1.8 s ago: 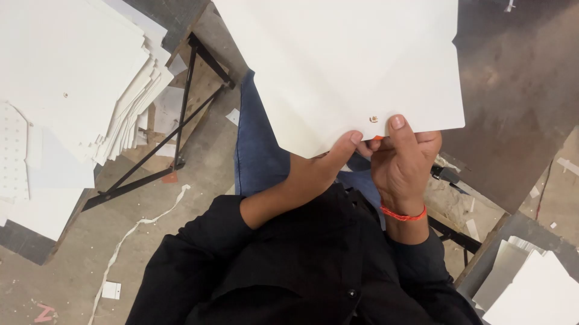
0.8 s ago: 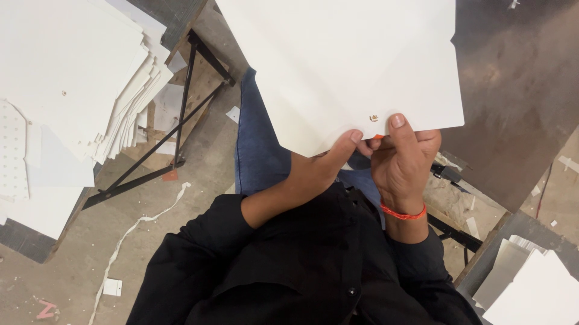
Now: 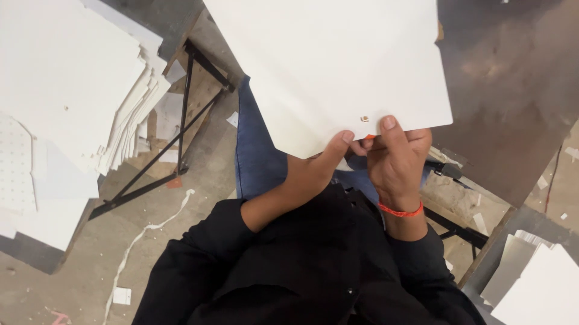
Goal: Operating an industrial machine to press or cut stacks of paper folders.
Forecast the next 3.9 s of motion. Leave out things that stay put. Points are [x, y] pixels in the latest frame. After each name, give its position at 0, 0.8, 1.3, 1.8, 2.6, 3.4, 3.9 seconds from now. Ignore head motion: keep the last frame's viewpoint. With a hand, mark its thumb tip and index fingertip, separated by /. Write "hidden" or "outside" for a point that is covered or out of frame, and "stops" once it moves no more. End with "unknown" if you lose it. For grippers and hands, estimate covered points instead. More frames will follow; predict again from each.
white die-cut folder sheets: [337, 61] [459, 50] [430, 52] [420, 76] [401, 122] [391, 99] [384, 104]
left hand: [347, 133]/[357, 134] [268, 128]/[249, 87] [143, 131]/[118, 105] [92, 155]/[82, 134] [350, 132]/[356, 126] [353, 143]/[360, 145] [355, 152]/[360, 153]
right hand: [389, 116]/[379, 118] [496, 99]/[488, 101] [468, 97]/[456, 94] unknown

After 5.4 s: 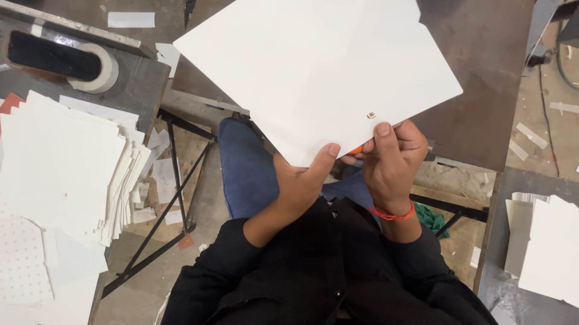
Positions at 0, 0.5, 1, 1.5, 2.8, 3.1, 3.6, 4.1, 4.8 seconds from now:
white die-cut folder sheets: [318, 68] [313, 75] [307, 87] [321, 103] [289, 96] [211, 136] [35, 208] [29, 199] [22, 190]
left hand: [334, 144]/[339, 134] [325, 144]/[331, 138] [331, 154]/[333, 147] [330, 162]/[338, 154] [279, 149]/[278, 140] [220, 170]/[210, 155] [6, 210]/[8, 210] unknown
right hand: [386, 124]/[374, 138] [381, 129]/[362, 138] [380, 129]/[361, 140] [374, 137]/[359, 148] [359, 137]/[351, 146] [334, 138]/[331, 142] [325, 164]/[324, 164] [324, 157]/[324, 158] [340, 153]/[341, 152]

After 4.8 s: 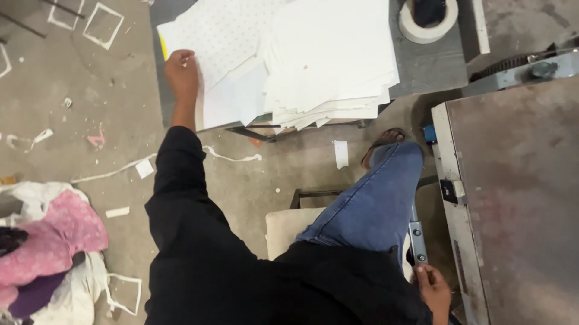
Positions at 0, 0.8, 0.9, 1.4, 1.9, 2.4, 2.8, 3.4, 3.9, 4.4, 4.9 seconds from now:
dotted white paper sheet: [226, 34] [221, 7] [221, 8] [225, 6] [225, 22] [230, 42] hidden hidden hidden hidden hidden
thin bundle of white folder blanks: hidden hidden hidden hidden hidden hidden hidden [505, 282] [486, 268] outside [476, 265]
left hand: [192, 55]/[192, 51] outside outside outside outside [209, 50]/[197, 43] outside [475, 261]/[497, 269] [462, 218]/[466, 203] [448, 215]/[441, 220] [422, 267]/[421, 264]
right hand: [420, 269]/[420, 267] [406, 258]/[407, 257] [407, 258]/[406, 256] [409, 258]/[408, 258] [416, 257]/[414, 258] [414, 257]/[409, 260] [415, 258]/[414, 256] outside [460, 321]/[457, 305] outside [463, 296]/[458, 285]

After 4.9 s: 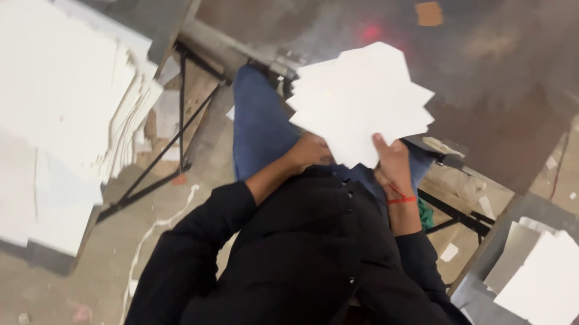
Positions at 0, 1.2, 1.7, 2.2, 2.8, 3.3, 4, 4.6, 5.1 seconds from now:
thin bundle of white folder blanks: [362, 104] [440, 69] [422, 41] [432, 33] [414, 53] [405, 58] [263, 91] outside [37, 142]
left hand: [341, 148]/[343, 146] [357, 58]/outside [371, 32]/[359, 4] [393, 40]/outside [354, 52]/[346, 33] [331, 65]/[328, 54] [237, 131]/[236, 117] [33, 166]/[27, 156] [262, 166]/[261, 155]
right hand: [377, 133]/[371, 128] [431, 92]/[436, 85] [448, 58]/[453, 48] [447, 53]/[473, 37] [419, 69]/[432, 56] [421, 80]/[422, 81] [327, 120]/[322, 123] [319, 146]/[318, 150] [318, 160]/[316, 161]

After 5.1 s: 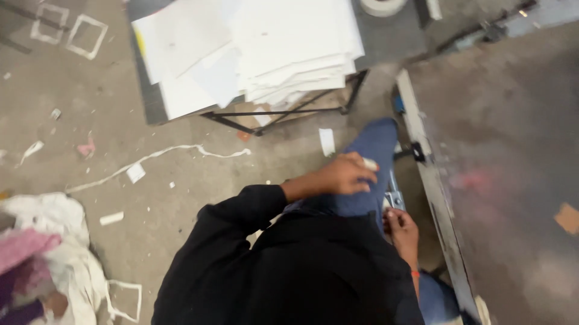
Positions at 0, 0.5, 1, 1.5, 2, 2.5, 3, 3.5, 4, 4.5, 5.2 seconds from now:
left hand: [366, 183]/[371, 175] [371, 207]/[373, 212] [391, 215]/[391, 215] outside outside outside outside outside outside outside [508, 261]/[551, 242]
right hand: [392, 214]/[387, 213] [465, 321]/[460, 314] outside outside outside outside outside outside outside outside [501, 317]/[514, 319]

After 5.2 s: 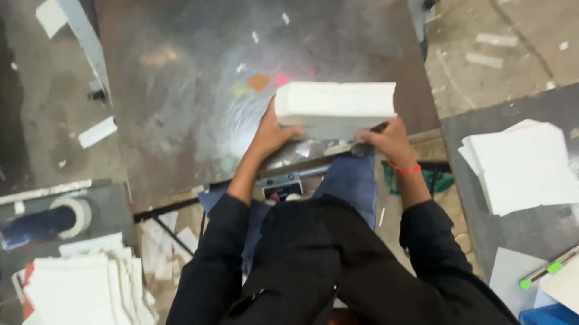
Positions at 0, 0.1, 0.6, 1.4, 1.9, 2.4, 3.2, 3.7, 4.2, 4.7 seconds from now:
thick stack of white folder blanks: [335, 108] [332, 111] [337, 125] [332, 87] [328, 83] [332, 90] [333, 89] [342, 102] [344, 93] [340, 84]
left hand: [303, 132]/[289, 94] [297, 132]/[281, 82] [277, 106]/[298, 103] [265, 77]/[300, 63] [302, 100]/[294, 69] [295, 91]/[294, 75] [295, 125]/[254, 70] [318, 126]/[287, 75] [316, 113]/[309, 79] [308, 104]/[298, 70]
right hand: [359, 135]/[366, 120] [362, 126]/[372, 96] [414, 116]/[380, 94] [422, 43]/[396, 53] [350, 91]/[375, 70] [353, 95]/[384, 69] [353, 115]/[378, 83] [362, 116]/[383, 63] [369, 97]/[385, 54] [375, 80]/[382, 57]

